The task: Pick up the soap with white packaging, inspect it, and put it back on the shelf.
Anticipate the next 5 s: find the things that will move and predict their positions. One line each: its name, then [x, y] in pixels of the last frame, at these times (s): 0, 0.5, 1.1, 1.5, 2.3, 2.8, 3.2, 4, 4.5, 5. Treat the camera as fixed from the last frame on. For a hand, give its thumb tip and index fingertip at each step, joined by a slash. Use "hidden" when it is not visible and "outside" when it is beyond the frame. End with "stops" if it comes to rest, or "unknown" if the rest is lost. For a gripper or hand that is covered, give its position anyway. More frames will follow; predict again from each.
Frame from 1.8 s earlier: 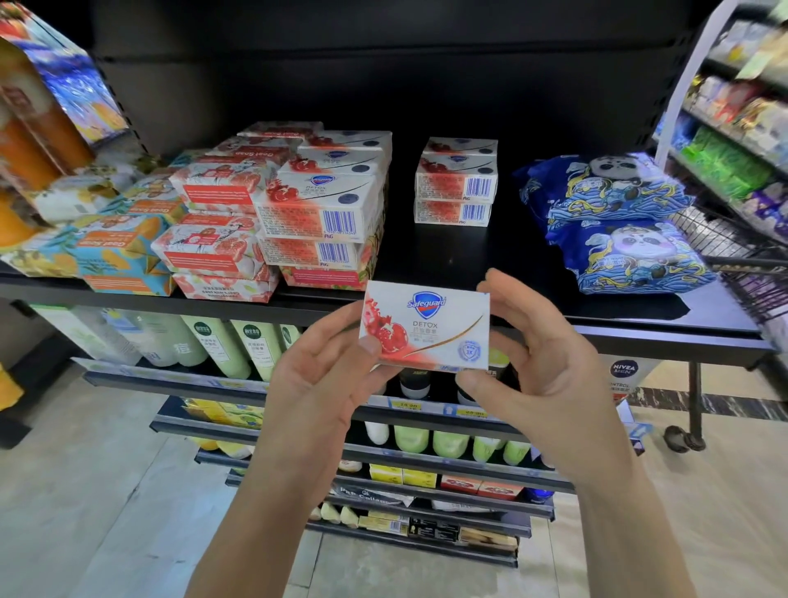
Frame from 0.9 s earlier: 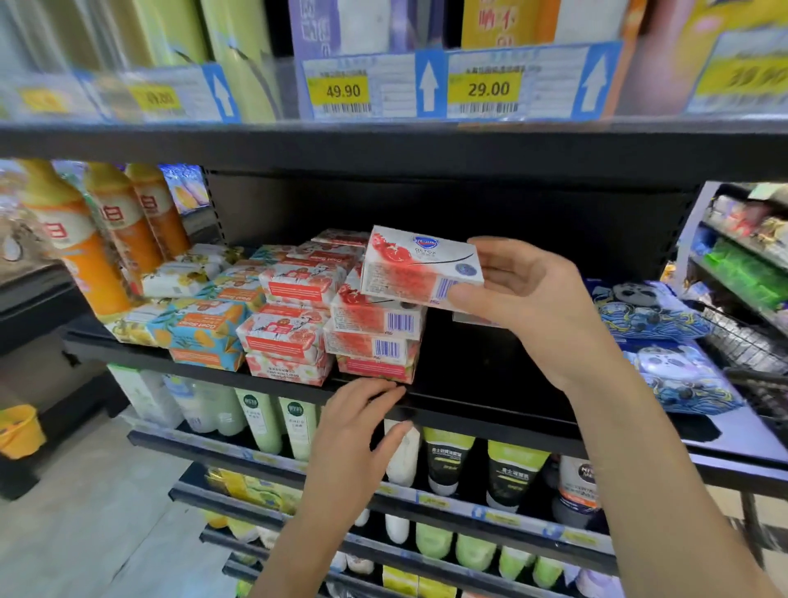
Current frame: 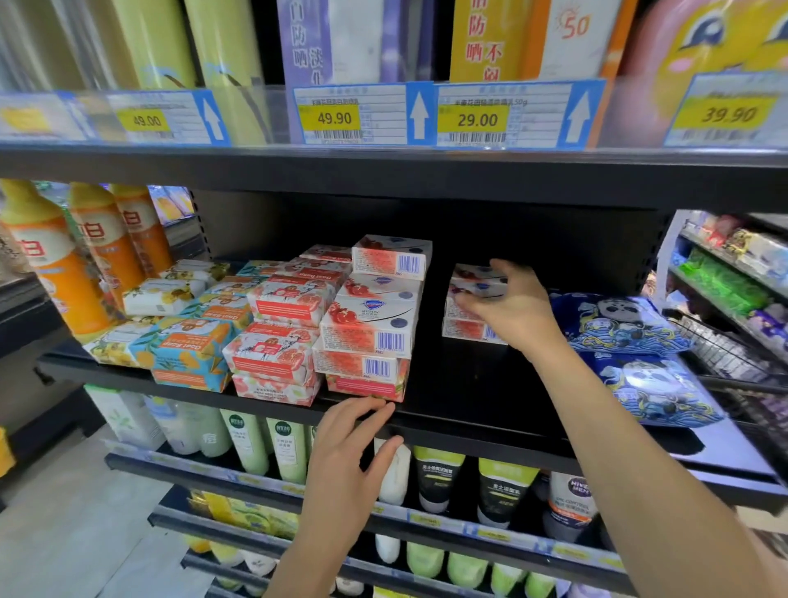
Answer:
white pomegranate soap box: [474, 300] [480, 300] [493, 347] [488, 433] [487, 481] [496, 481] [494, 474] [490, 477] [483, 474] [485, 480]
left hand: [397, 438]/[393, 405] [397, 442]/[393, 407] [401, 436]/[395, 405] [431, 438]/[434, 410] [440, 481]/[436, 434] [430, 459]/[466, 468] [433, 469]/[448, 453] [442, 460]/[437, 428] [435, 475]/[438, 444] [439, 484]/[437, 437]
right hand: [452, 295]/[485, 260] [475, 322]/[498, 295] [489, 372]/[527, 319] [485, 475]/[522, 394] [525, 486]/[504, 452] [529, 505]/[524, 446] [550, 493]/[517, 441] [515, 521]/[523, 445] [524, 500]/[519, 430] [534, 488]/[515, 449]

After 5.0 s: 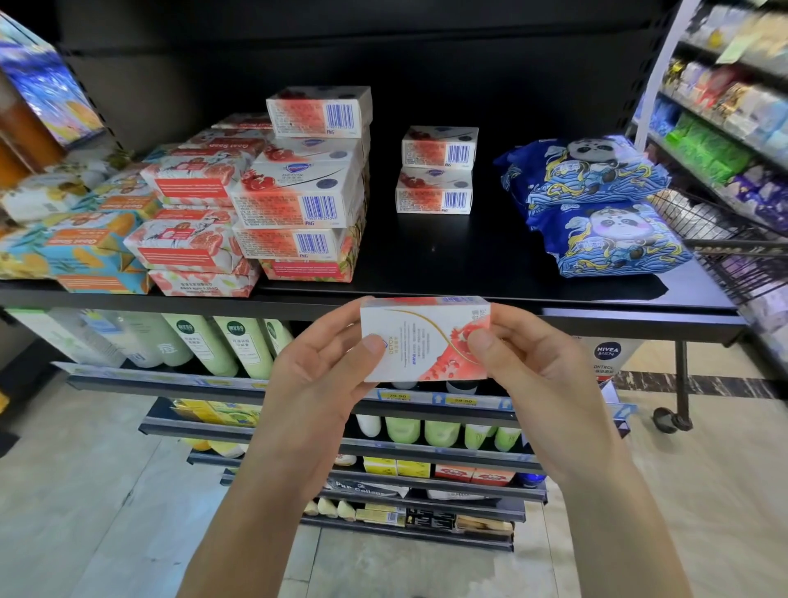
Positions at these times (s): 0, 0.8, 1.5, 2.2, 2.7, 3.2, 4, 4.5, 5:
white pomegranate soap box: [425, 339] [419, 341] [434, 350] [423, 323] [373, 198] [302, 132] stops
white pomegranate soap box: [433, 192] [433, 192] [433, 192] [433, 192] [433, 192] [433, 192] [415, 188] [416, 198] [406, 289]
left hand: [378, 351]/[381, 308] [372, 336]/[389, 331] [396, 356]/[391, 305] [368, 343]/[372, 303] [347, 320]/[335, 293] [342, 320]/[331, 289] [342, 323]/[332, 291] [342, 325]/[332, 290] [357, 305]/[340, 266]
right hand: [479, 341]/[464, 309] [475, 356]/[470, 302] [479, 349]/[461, 316] [446, 367]/[477, 278] [395, 237]/[430, 153] [306, 140]/[352, 106] [418, 210]/[444, 167] [421, 223]/[457, 180] [447, 341]/[467, 263]

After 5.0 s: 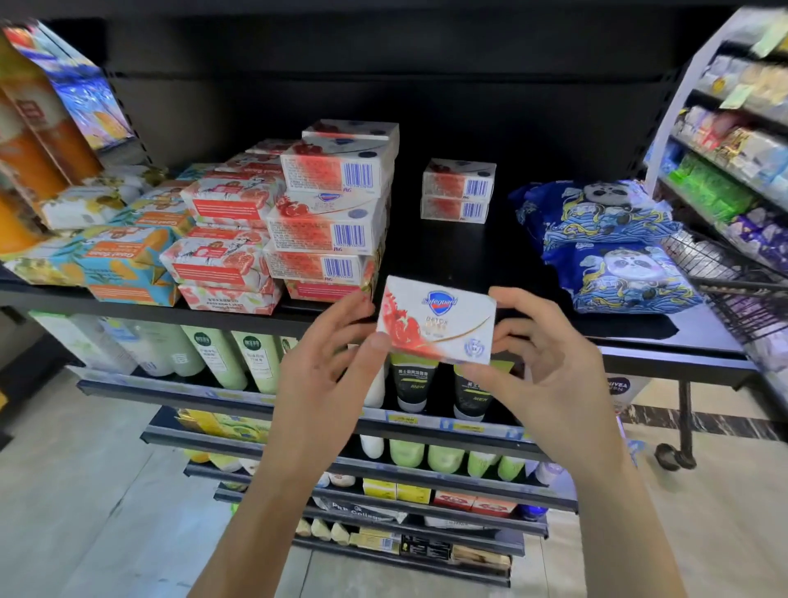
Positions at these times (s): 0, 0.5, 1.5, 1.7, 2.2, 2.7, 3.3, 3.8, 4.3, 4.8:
white pomegranate soap box: [436, 321] [433, 352] [444, 352] [449, 354] [451, 359] [453, 358] [450, 362] [451, 371] [436, 368] [440, 377]
left hand: [384, 332]/[368, 293] [396, 359]/[392, 322] [388, 336]/[410, 348] [395, 346]/[409, 340] [395, 356]/[397, 317] [384, 345]/[416, 352] [395, 376]/[400, 341] [395, 371]/[404, 339] [385, 355]/[415, 360] [394, 376]/[404, 348]
right hand: [466, 370]/[490, 297] [489, 360]/[482, 321] [482, 374]/[490, 324] [503, 353]/[489, 322] [482, 362]/[482, 334] [488, 403]/[501, 327] [513, 359]/[490, 340] [508, 379]/[492, 341] [484, 391]/[486, 337] [502, 371]/[469, 355]

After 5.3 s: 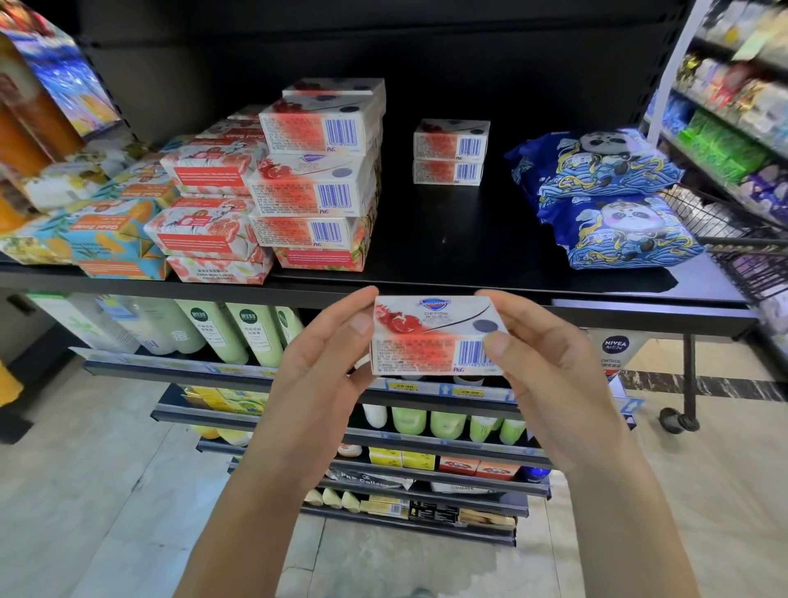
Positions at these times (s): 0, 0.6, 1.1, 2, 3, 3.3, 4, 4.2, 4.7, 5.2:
white pomegranate soap box: [437, 334] [407, 320] [365, 200] [308, 145] stops
white pomegranate soap box: [451, 139] [451, 139] [451, 139] [451, 139] [440, 143] [435, 145] [433, 261] [433, 279] [474, 307] [489, 306]
left hand: [373, 324]/[382, 294] [349, 323]/[354, 293] [344, 301]/[340, 273] [357, 308]/[344, 276] [356, 306]/[347, 275] [359, 309]/[347, 276] [376, 265]/[375, 251] [386, 276]/[415, 276] [429, 310]/[440, 283] [416, 293]/[453, 302]
right hand: [481, 346]/[474, 299] [439, 364]/[462, 276] [403, 238]/[421, 164] [346, 143]/[373, 113] [429, 158]/[474, 141] [447, 169]/[476, 119] [448, 309]/[484, 228] [449, 327]/[484, 240] [510, 309]/[504, 281] [528, 329]/[532, 275]

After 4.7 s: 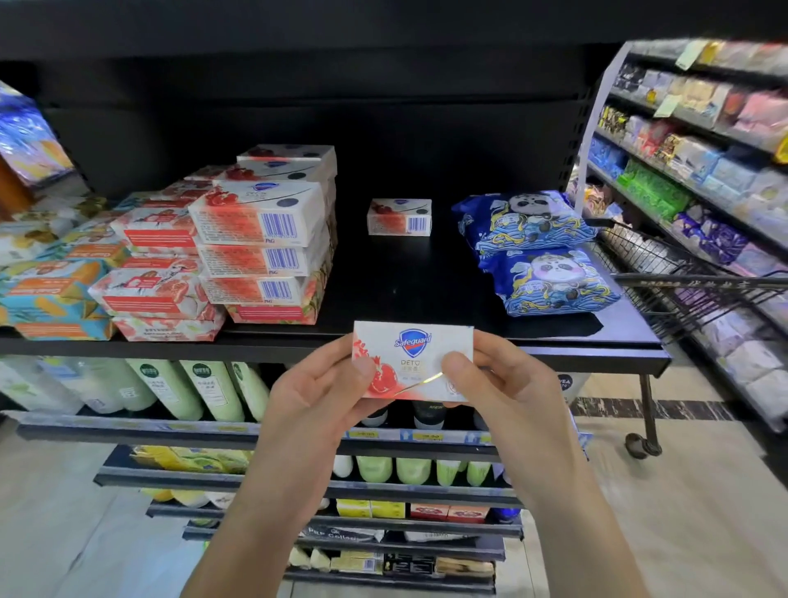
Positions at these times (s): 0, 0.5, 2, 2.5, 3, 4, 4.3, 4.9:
white pomegranate soap box: [412, 361] [425, 361] [411, 357] [417, 361] [406, 358] [400, 348] [395, 329] [298, 147]
left hand: [371, 366]/[384, 337] [356, 352]/[396, 355] [364, 373]/[373, 341] [382, 369]/[367, 334] [355, 354]/[378, 352] [348, 362]/[355, 328] [351, 347]/[349, 319] [356, 358]/[355, 325]
right hand: [447, 362]/[443, 333] [463, 380]/[466, 329] [462, 356]/[456, 323] [466, 365]/[454, 332] [445, 386]/[449, 332] [439, 392]/[453, 321] [437, 369]/[456, 291] [330, 161]/[352, 122]

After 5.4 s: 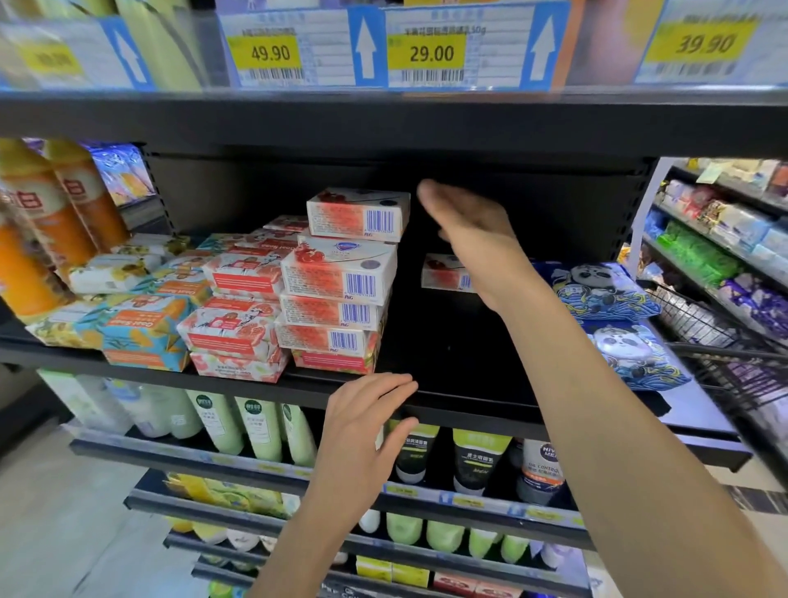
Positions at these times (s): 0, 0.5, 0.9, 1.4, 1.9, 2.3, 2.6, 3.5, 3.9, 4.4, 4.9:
white pomegranate soap box: [447, 274] [449, 272] [445, 266] [478, 362] [472, 422] [476, 442] [476, 433] [473, 438] [476, 428] [477, 433] [482, 428]
left hand: [413, 415]/[413, 379] [411, 412]/[414, 380] [411, 412]/[414, 380] [417, 411]/[402, 360] [426, 426]/[429, 399] [435, 454]/[422, 399] [414, 426]/[439, 406] [419, 440]/[414, 394] [409, 423]/[437, 410] [430, 443]/[430, 401] [420, 429]/[440, 407]
right hand: [420, 193]/[432, 191] [437, 284]/[470, 258] [448, 277]/[478, 232] [476, 396]/[525, 327] [484, 464]/[523, 378] [521, 448]/[504, 415] [518, 459]/[513, 407] [526, 449]/[505, 408] [517, 469]/[526, 397] [531, 438]/[514, 411] [532, 450]/[530, 401]

